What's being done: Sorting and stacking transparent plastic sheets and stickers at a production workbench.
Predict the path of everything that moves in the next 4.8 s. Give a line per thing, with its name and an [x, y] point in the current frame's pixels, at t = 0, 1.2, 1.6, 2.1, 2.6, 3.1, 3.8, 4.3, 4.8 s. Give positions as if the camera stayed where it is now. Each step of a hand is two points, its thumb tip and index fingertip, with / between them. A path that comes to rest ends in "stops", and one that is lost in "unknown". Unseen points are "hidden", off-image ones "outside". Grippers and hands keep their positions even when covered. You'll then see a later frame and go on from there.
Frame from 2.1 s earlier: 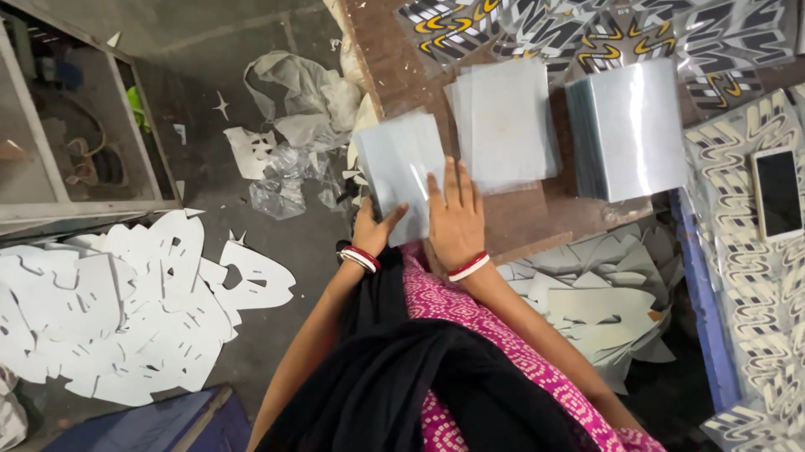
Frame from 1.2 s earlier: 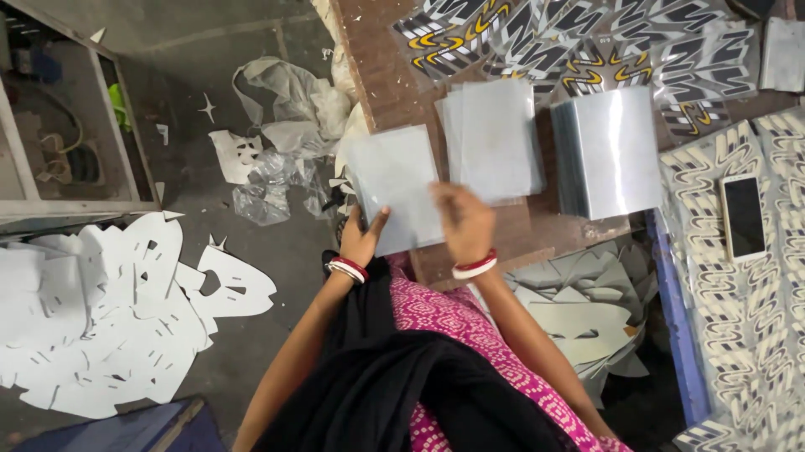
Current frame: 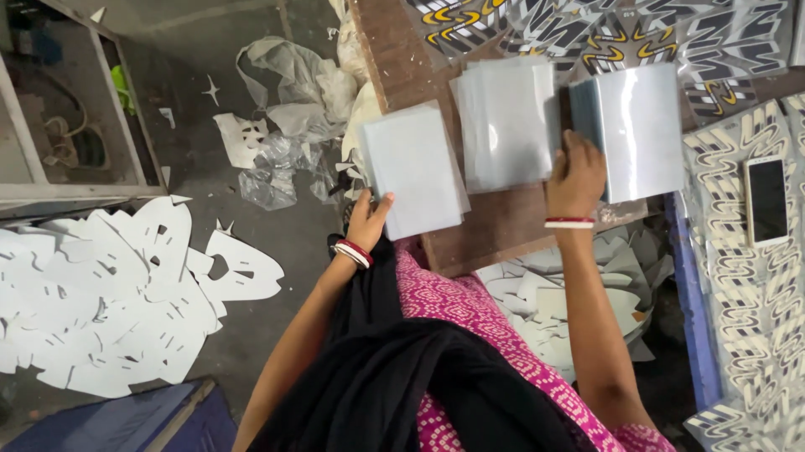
clear plastic sheet: hidden [413, 171] [511, 126] [514, 120] hidden hidden hidden hidden hidden
clear plastic sheet: hidden hidden hidden [414, 165] [513, 120] hidden hidden hidden hidden
clear plastic sheet: hidden hidden hidden hidden hidden [471, 134] [513, 123] hidden hidden
clear plastic sheet: hidden hidden hidden hidden hidden hidden [400, 174] [454, 146] [414, 153]
left hand: [392, 197]/[383, 199] [401, 199]/[381, 202] [398, 195]/[386, 195] [408, 197]/[385, 196] [401, 208]/[392, 190] [403, 206]/[390, 192] [407, 210]/[389, 182] [399, 197]/[389, 180] [379, 186]/[383, 178]
right hand: [563, 151]/[570, 133] [441, 208]/[459, 176] [551, 168]/[555, 144] [450, 205]/[446, 187] [501, 178]/[509, 167] [522, 164]/[521, 165] [451, 201]/[446, 179] [505, 160]/[505, 149] [469, 153]/[467, 145]

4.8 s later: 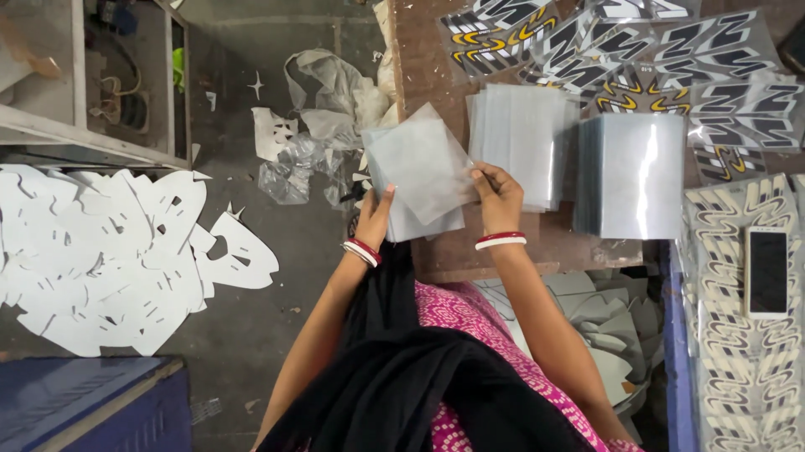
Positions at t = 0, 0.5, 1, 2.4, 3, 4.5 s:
clear plastic sheet: [425, 163] [428, 158] [529, 144] hidden hidden hidden
clear plastic sheet: hidden hidden hidden [418, 179] [519, 153] hidden
left hand: [386, 187]/[392, 184] [402, 194]/[394, 186] [399, 193]/[392, 181] [404, 205]/[397, 191] [403, 204]/[392, 197] [356, 181]/[385, 174]
right hand: [475, 173]/[475, 165] [473, 175]/[472, 169] [561, 170]/[566, 159] [447, 216]/[457, 193] [442, 211]/[459, 192] [460, 214]/[457, 206]

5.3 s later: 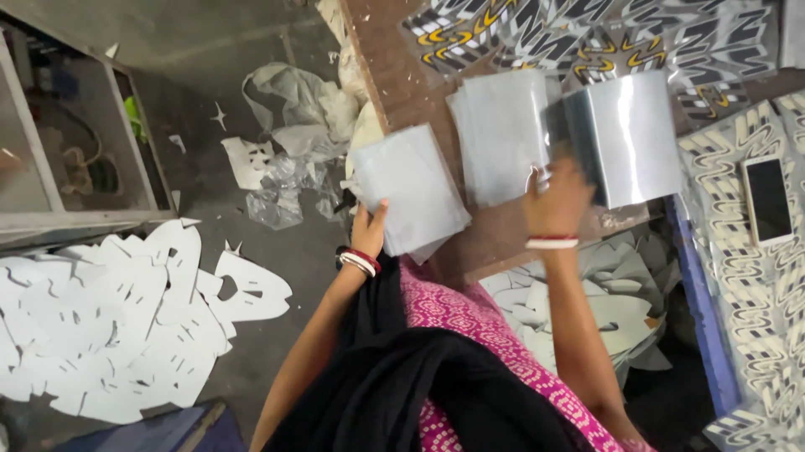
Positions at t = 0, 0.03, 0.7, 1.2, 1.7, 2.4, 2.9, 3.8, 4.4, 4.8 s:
clear plastic sheet: hidden hidden [410, 187] [513, 135] [506, 138] hidden hidden hidden hidden hidden
clear plastic sheet: hidden hidden hidden hidden [397, 188] [503, 137] hidden hidden hidden hidden
clear plastic sheet: hidden hidden hidden hidden hidden [410, 189] [509, 136] hidden hidden hidden
clear plastic sheet: hidden hidden hidden hidden hidden hidden hidden [413, 193] [414, 189] [505, 138]
left hand: [384, 200]/[376, 190] [384, 201]/[377, 191] [390, 198]/[383, 200] [389, 210]/[385, 206] [391, 209]/[385, 205] [390, 211]/[384, 212] [390, 211]/[383, 209] [391, 213]/[382, 208] [388, 208]/[384, 209] [392, 215]/[383, 207]
right hand: [530, 176]/[549, 162] [510, 183]/[526, 168] [438, 218]/[455, 200] [549, 168]/[567, 148] [445, 203]/[441, 190] [436, 211]/[450, 186] [550, 162]/[549, 143] [440, 218]/[448, 191] [466, 203]/[466, 201] [519, 175]/[528, 166]

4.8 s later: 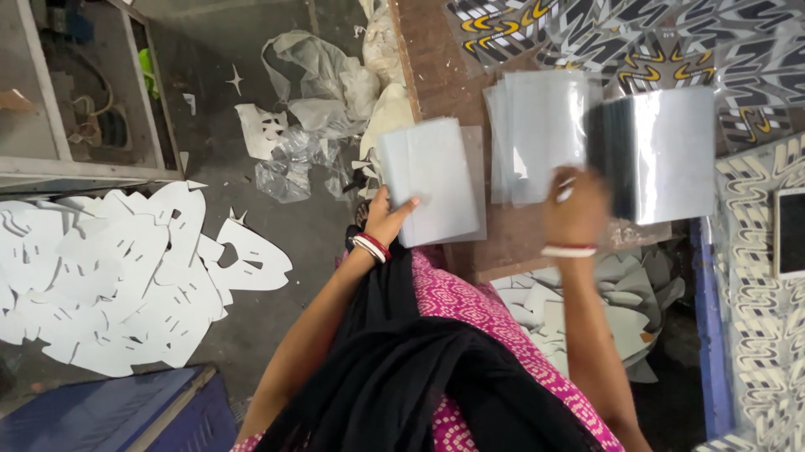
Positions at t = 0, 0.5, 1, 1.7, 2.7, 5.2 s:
small stack of clear plastic sheets: [429, 182] [428, 179] [427, 176] [427, 178] [426, 177] [442, 121]
clear plastic sheet: hidden [503, 147] [547, 137] hidden hidden hidden
left hand: [415, 199]/[406, 189] [413, 199]/[404, 185] [418, 200]/[407, 186] [414, 198]/[403, 189] [414, 194]/[402, 186] [457, 142]/[437, 138]
right hand: [556, 178]/[567, 169] [562, 170]/[559, 164] [455, 201]/[475, 179] [510, 195]/[515, 176] [462, 199]/[476, 182] [487, 183]/[502, 176]

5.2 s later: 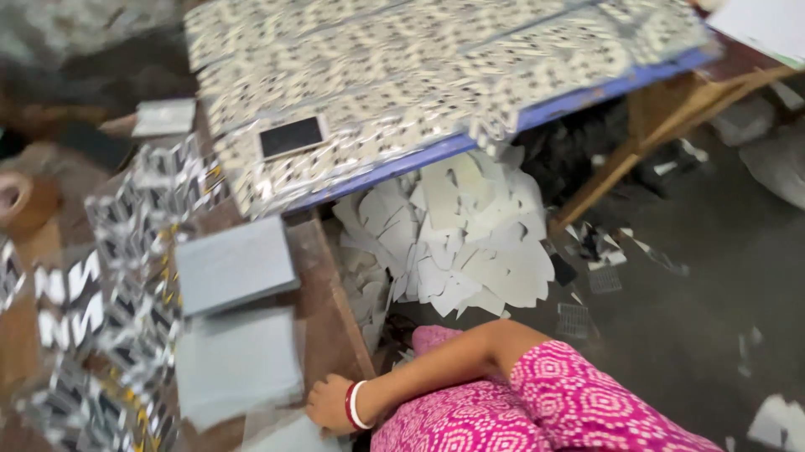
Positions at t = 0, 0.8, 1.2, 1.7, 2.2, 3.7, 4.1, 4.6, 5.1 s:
small stack of clear plastic sheets: [292, 437] outside [307, 448] outside outside outside outside outside outside
clear plastic sheet: hidden [301, 451] [271, 422] [245, 375] hidden hidden hidden hidden hidden
clear plastic sheet: hidden hidden hidden outside [242, 385] hidden hidden hidden hidden
clear plastic sheet: hidden hidden hidden hidden hidden outside outside outside [250, 443]
left hand: [309, 421]/[313, 430] outside outside outside outside outside outside outside outside
right hand: [325, 428]/[320, 408] [320, 442]/[311, 417] [274, 399]/[265, 397] [301, 448]/[294, 426] [269, 361]/[251, 360] outside [277, 424]/[258, 433] [288, 444]/[261, 434] [254, 417]/[242, 415]

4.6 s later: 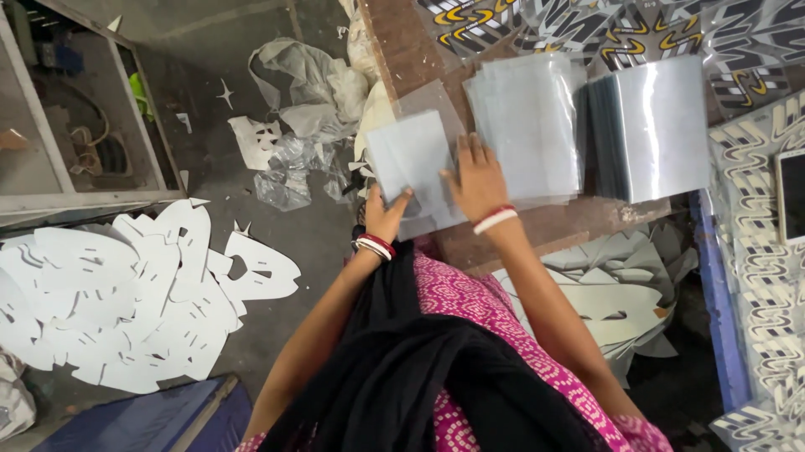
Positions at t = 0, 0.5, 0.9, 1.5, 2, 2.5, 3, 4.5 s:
clear plastic sheet: [434, 148] [470, 138] [531, 129] hidden hidden hidden hidden hidden
clear plastic sheet: hidden hidden hidden [422, 165] [415, 157] [485, 129] [530, 131] hidden
right hand: [452, 170]/[465, 140] [508, 148]/[510, 133] [466, 184]/[475, 166] [493, 169]/[490, 161] [438, 188]/[454, 161] [508, 162]/[511, 140] [454, 172]/[466, 141] [437, 214]/[451, 174]

